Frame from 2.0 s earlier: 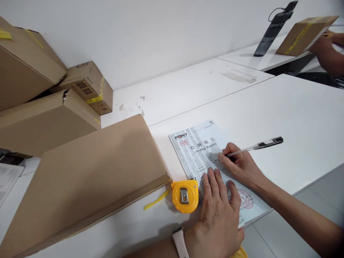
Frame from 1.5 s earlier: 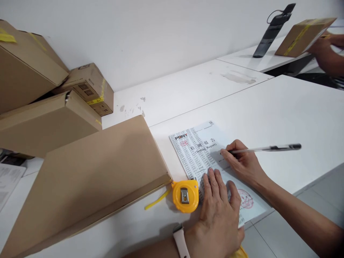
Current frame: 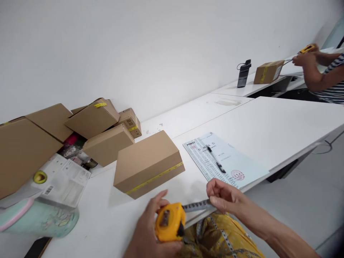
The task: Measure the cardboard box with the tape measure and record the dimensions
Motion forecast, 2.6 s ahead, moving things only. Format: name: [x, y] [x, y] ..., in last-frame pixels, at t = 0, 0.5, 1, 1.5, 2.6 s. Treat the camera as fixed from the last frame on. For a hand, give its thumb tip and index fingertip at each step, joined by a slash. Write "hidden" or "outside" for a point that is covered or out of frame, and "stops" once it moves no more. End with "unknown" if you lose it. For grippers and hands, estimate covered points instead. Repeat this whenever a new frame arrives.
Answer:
yellow tape measure: [170, 222] [97, 171] [107, 168] [109, 170] [183, 199]
left hand: [173, 243]/[165, 193] [94, 164]/[99, 165] [107, 160]/[111, 160] [108, 163]/[111, 162] [173, 196]/[179, 188]
right hand: [210, 196]/[209, 199] [173, 133]/[180, 133] [165, 138]/[168, 140] [166, 139]/[169, 142] [143, 141]/[150, 141]

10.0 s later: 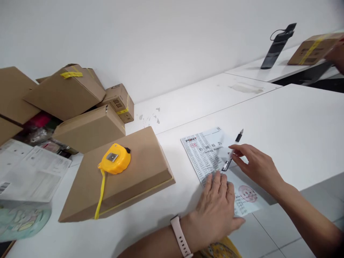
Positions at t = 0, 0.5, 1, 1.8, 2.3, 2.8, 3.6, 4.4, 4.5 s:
black and clear pen: [233, 150] [248, 150] [255, 159] [252, 151] [250, 152] stops
left hand: [249, 221]/[232, 184] [251, 214]/[231, 178] [248, 211]/[228, 176] stops
right hand: [233, 153]/[229, 151] [220, 142]/[223, 150] [215, 153]/[222, 156] [218, 154]/[227, 161] stops

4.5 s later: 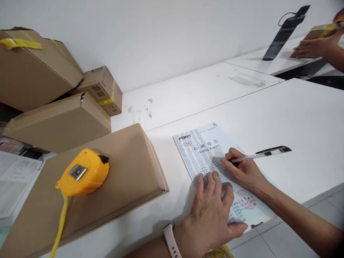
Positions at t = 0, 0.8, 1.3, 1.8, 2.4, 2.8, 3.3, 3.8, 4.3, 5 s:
yellow tape measure: [83, 173] [83, 173] [83, 173] [83, 173] [83, 173] [88, 170] outside outside outside [10, 197]
black and clear pen: [257, 155] [256, 154] [256, 154] [264, 155] [231, 184] stops
left hand: [252, 227]/[228, 184] [251, 226]/[228, 183] [251, 226]/[228, 184] [251, 226]/[228, 184] [156, 217]/[136, 187] [97, 177]/[84, 157] outside unknown
right hand: [220, 158]/[231, 166] [220, 158]/[232, 166] [220, 157]/[231, 165] [223, 154]/[230, 160] [233, 151]/[222, 141] [236, 146]/[227, 141] outside unknown

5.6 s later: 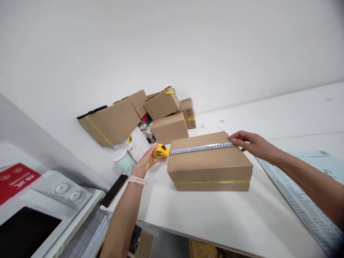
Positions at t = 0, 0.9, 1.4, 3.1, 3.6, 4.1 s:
yellow tape measure: [161, 152] [224, 230] [229, 204] hidden hidden outside
flat cardboard box with yellow tape seam: [209, 162] [209, 162] [209, 162] [227, 168] stops
left hand: [160, 144]/[163, 145] [218, 222]/[232, 213] [224, 187]/[235, 194] unknown
right hand: [229, 138]/[231, 143] [208, 123]/[205, 125] [204, 135]/[200, 135] [247, 136]/[248, 141] [247, 136]/[246, 140] [239, 143]/[214, 140]

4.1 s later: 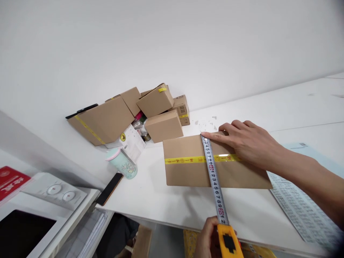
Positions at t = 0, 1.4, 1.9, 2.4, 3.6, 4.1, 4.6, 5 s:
yellow tape measure: [229, 242] hidden hidden [191, 149] stops
black and clear pen: [324, 170] [324, 170] [331, 176] [343, 155] outside outside outside outside
flat cardboard box with yellow tape seam: [214, 161] [197, 159] stops
right hand: [226, 138]/[203, 135] [330, 232]/[324, 243] [321, 171]/[333, 180] outside/[330, 159] [320, 165]/[327, 172] [327, 163]/[333, 168] [322, 164]/[331, 172] [311, 169]/[323, 179]

